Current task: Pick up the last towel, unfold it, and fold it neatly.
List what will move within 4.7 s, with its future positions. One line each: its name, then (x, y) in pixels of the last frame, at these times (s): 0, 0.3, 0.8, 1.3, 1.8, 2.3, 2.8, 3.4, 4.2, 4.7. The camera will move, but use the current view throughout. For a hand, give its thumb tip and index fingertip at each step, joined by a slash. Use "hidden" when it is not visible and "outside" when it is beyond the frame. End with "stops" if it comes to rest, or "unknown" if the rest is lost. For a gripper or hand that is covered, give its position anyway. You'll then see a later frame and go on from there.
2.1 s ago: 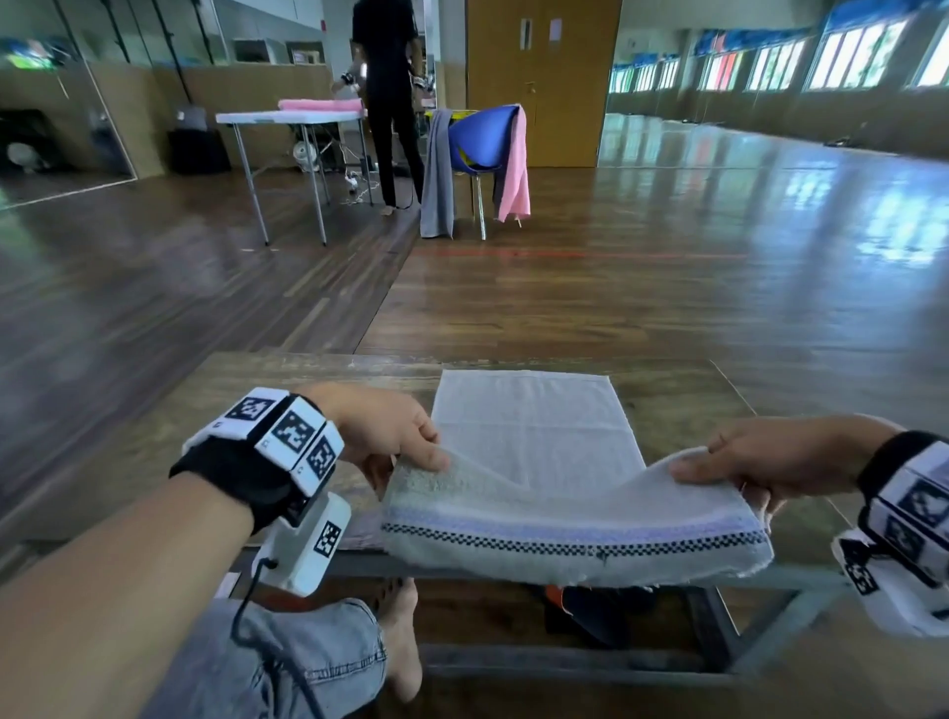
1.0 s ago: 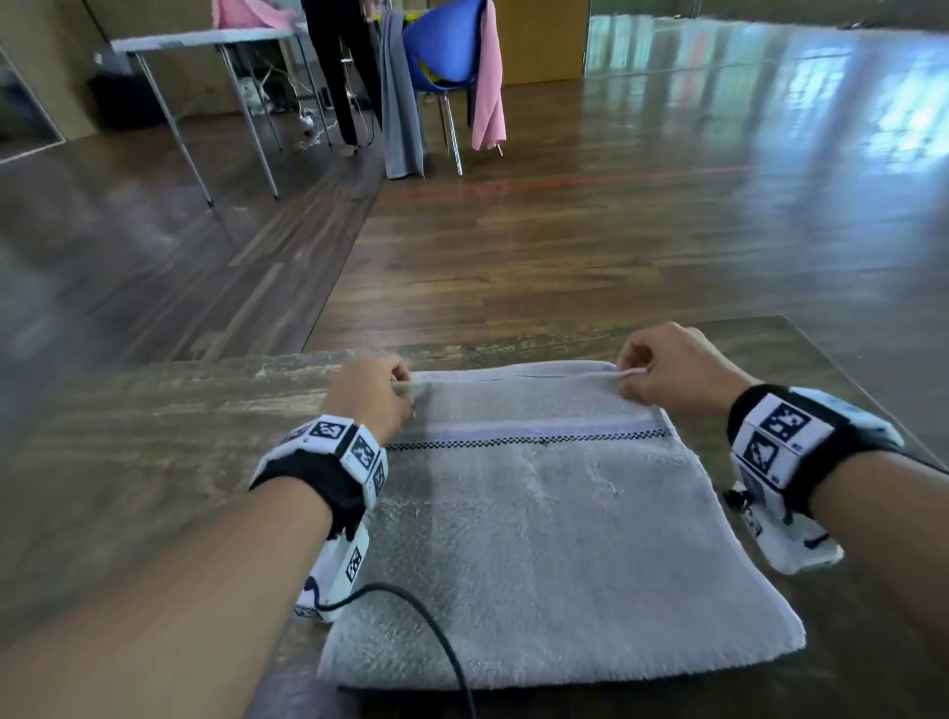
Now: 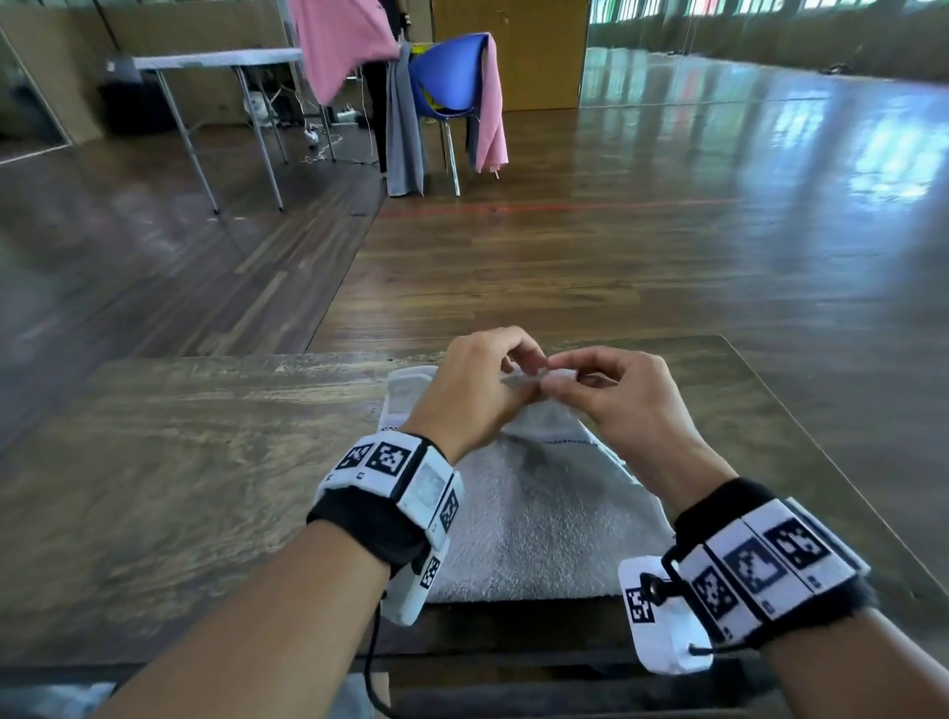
light grey towel with checkered stripe: (537, 497) (535, 495) (539, 495) (542, 495) (543, 495) (540, 498) (539, 482) (551, 495) (543, 519) (544, 418)
left hand: (559, 378)/(546, 370) (553, 377)/(542, 361) (559, 368)/(551, 371) (550, 363)/(548, 362) (560, 364)/(550, 365) (563, 396)/(552, 395) (494, 397)/(482, 397) (438, 395)/(435, 383) (424, 429)/(413, 417) (429, 355)/(423, 359)
right hand: (538, 381)/(545, 366) (564, 374)/(543, 362) (563, 378)/(572, 344) (562, 373)/(563, 364) (551, 373)/(553, 366) (551, 381)/(553, 383) (618, 327)/(612, 331) (664, 341)/(657, 348) (655, 430)/(663, 445) (657, 333)/(654, 334)

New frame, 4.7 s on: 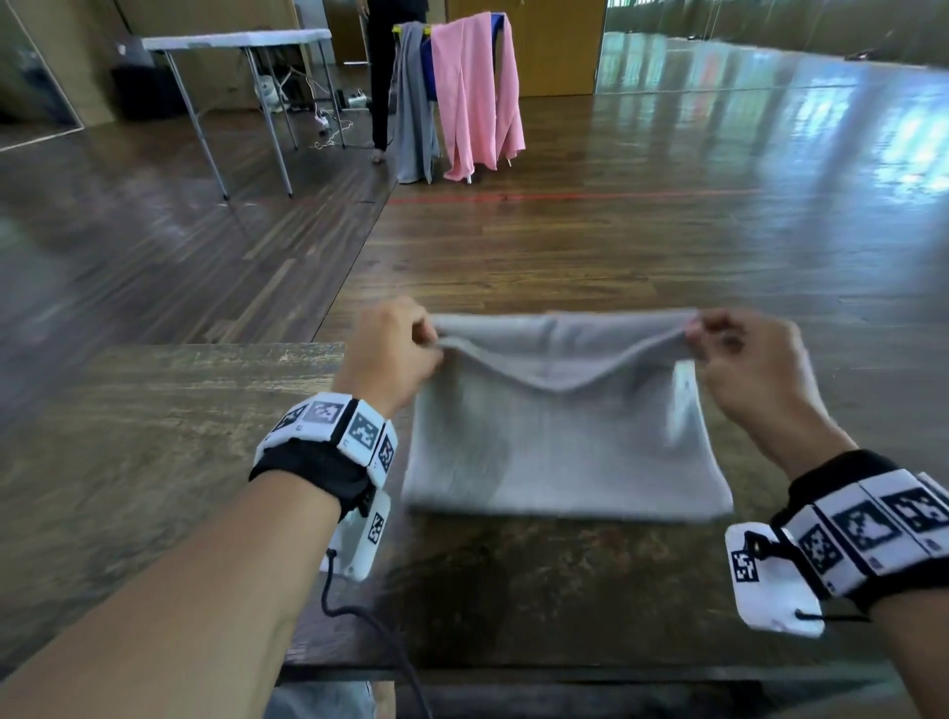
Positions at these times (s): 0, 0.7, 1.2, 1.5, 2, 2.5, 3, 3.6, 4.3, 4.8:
light grey towel with checkered stripe: (560, 418) (535, 377) (554, 479) (555, 452) (556, 457) (551, 418) (534, 436) (534, 434) (533, 442) (551, 493)
left hand: (437, 348)/(431, 352) (415, 434)/(399, 421) (421, 498)/(407, 494) (425, 399)/(414, 403) (438, 405)/(426, 405) (429, 365)/(429, 353) (421, 473)/(417, 445) (417, 455)/(380, 449) (455, 444)/(451, 430) (525, 482)/(526, 462)
right hand: (685, 329)/(682, 330) (683, 380)/(677, 385) (682, 435)/(680, 449) (671, 394)/(673, 401) (659, 404)/(664, 411) (677, 362)/(675, 361) (670, 477)/(679, 468) (661, 465)/(720, 467) (620, 444)/(622, 441) (554, 475)/(554, 465)

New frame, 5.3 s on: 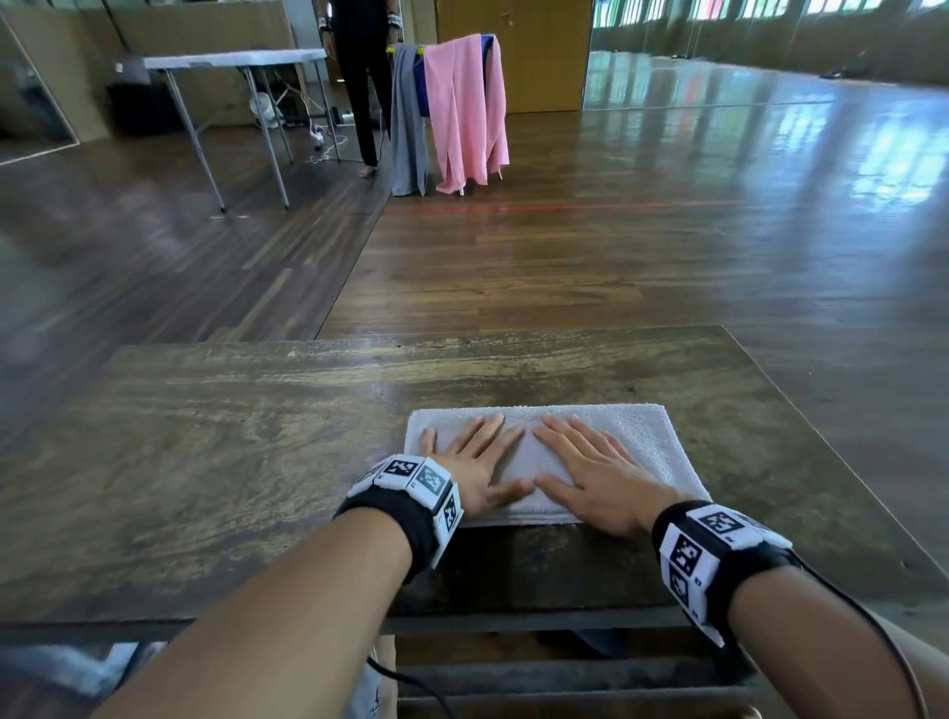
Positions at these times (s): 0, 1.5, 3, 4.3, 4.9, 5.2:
light grey towel with checkered stripe: (546, 463) (549, 459) (535, 424) (501, 510) (538, 498) (538, 498)
left hand: (532, 485)/(518, 425) (515, 443)/(458, 477) (453, 384)/(451, 418) (448, 453)/(430, 428) (537, 488)/(532, 434) (526, 474)/(523, 432)
right hand: (536, 474)/(533, 421) (562, 477)/(561, 423) (547, 505)/(540, 496) (533, 469)/(517, 435) (528, 477)/(522, 427) (528, 476)/(560, 425)

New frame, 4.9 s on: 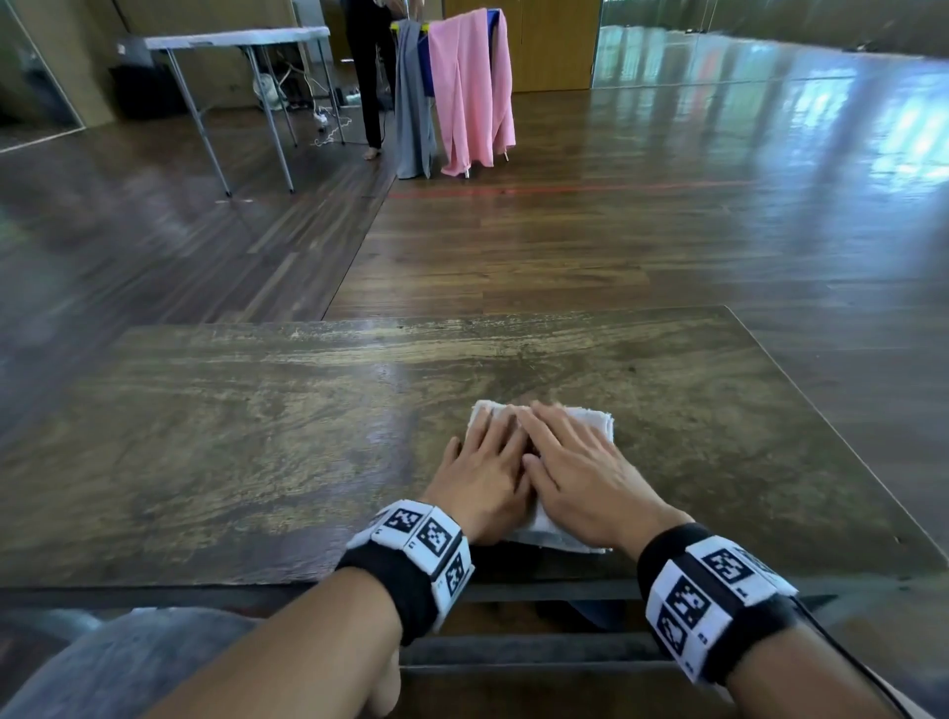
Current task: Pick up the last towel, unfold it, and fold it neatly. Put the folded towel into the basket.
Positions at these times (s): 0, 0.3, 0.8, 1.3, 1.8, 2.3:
light grey towel with checkered stripe: (537, 474) (537, 474) (530, 447) outside outside outside
left hand: (535, 464)/(531, 412) (524, 451)/(523, 410) (509, 405)/(490, 413) outside outside outside
right hand: (526, 453)/(521, 405) (526, 453)/(559, 404) (548, 412)/(604, 388) (70, 308)/(156, 241) outside outside

